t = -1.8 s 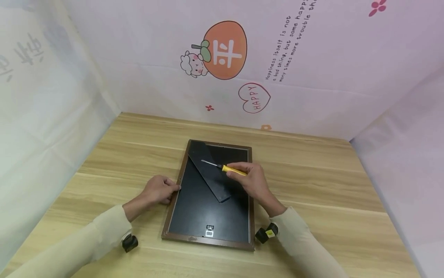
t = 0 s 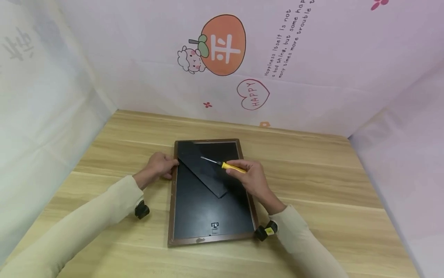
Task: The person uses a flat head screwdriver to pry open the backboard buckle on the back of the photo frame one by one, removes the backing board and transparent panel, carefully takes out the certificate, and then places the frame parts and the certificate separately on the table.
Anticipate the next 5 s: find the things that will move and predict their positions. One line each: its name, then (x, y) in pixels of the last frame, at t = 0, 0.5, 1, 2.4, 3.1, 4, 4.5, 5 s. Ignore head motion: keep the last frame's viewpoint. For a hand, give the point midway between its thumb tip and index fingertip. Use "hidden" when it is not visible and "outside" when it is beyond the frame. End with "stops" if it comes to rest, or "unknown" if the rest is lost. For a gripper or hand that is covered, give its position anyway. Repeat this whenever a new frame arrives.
left hand: (178, 166) (174, 172) (173, 177) (178, 183) (162, 165) (168, 160) stops

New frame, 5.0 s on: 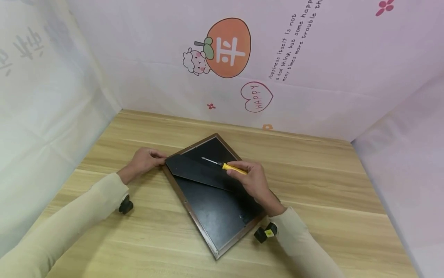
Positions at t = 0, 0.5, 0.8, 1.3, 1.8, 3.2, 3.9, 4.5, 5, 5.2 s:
yellow-handled flat head screwdriver: (226, 166) (226, 166) (228, 165) (228, 165) (227, 164) (225, 164) (224, 164) (220, 166) (217, 171) (215, 172)
brown wooden photo frame: (216, 190) (216, 190) (217, 191) (219, 191) (222, 190) (228, 185) stops
black backing board with stand: (216, 189) (216, 189) (217, 190) (219, 191) (222, 189) (228, 186) (227, 185) stops
left hand: (171, 159) (167, 163) (164, 170) (162, 178) (164, 188) (178, 212) (178, 212) (177, 205) (180, 181) (181, 173)
right hand: (232, 168) (232, 168) (233, 167) (234, 166) (233, 167) (231, 166) (230, 166) (226, 168) (222, 172) (219, 173)

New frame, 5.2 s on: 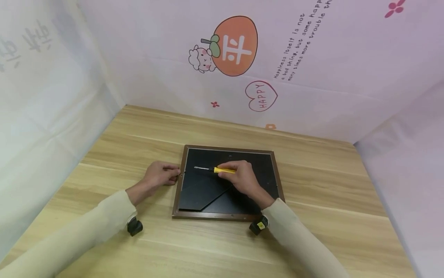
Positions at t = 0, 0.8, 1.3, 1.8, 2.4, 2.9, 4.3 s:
yellow-handled flat head screwdriver: (218, 170) (210, 171) (209, 171) (207, 170) (201, 168) (196, 166) (200, 167)
right hand: (222, 172) (215, 172) (214, 172) (211, 171) (203, 167) (196, 167) (200, 166)

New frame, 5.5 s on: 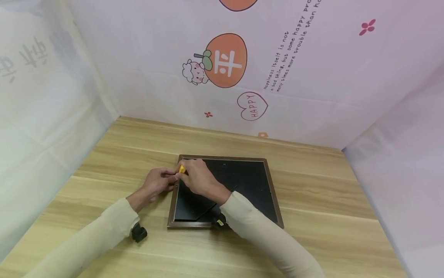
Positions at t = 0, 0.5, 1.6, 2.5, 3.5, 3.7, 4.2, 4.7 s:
yellow-handled flat head screwdriver: (182, 171) (195, 178) (259, 169) (312, 197) (325, 205) (324, 204) (326, 207) (326, 207)
right hand: (180, 174) (199, 178) (265, 172) (320, 201) (333, 210) (335, 205) (289, 178) (241, 181)

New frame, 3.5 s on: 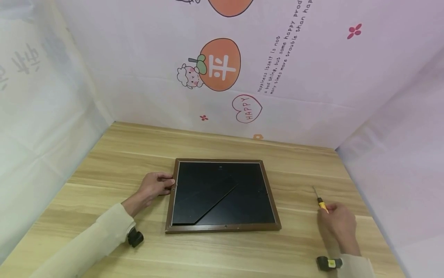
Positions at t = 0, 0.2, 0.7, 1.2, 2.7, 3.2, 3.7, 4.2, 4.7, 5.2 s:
right hand: (329, 209) (331, 203) (285, 179) (238, 183) (231, 183) (233, 181) (233, 183) (232, 184) (234, 184) (231, 188)

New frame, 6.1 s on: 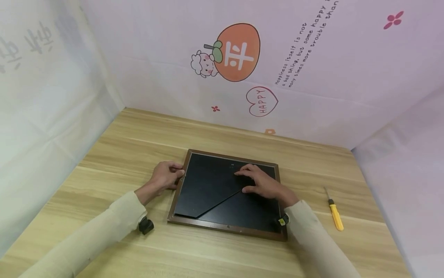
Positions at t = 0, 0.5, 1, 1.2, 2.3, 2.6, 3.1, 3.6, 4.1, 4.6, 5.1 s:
black backing board with stand: (230, 192) (231, 192) (231, 192) (231, 192) (230, 191) (227, 195) (224, 199) stops
right hand: (242, 182) (244, 181) (244, 180) (245, 180) (247, 177) (245, 181) (244, 187) (242, 189) (242, 188) (244, 187) (264, 179)

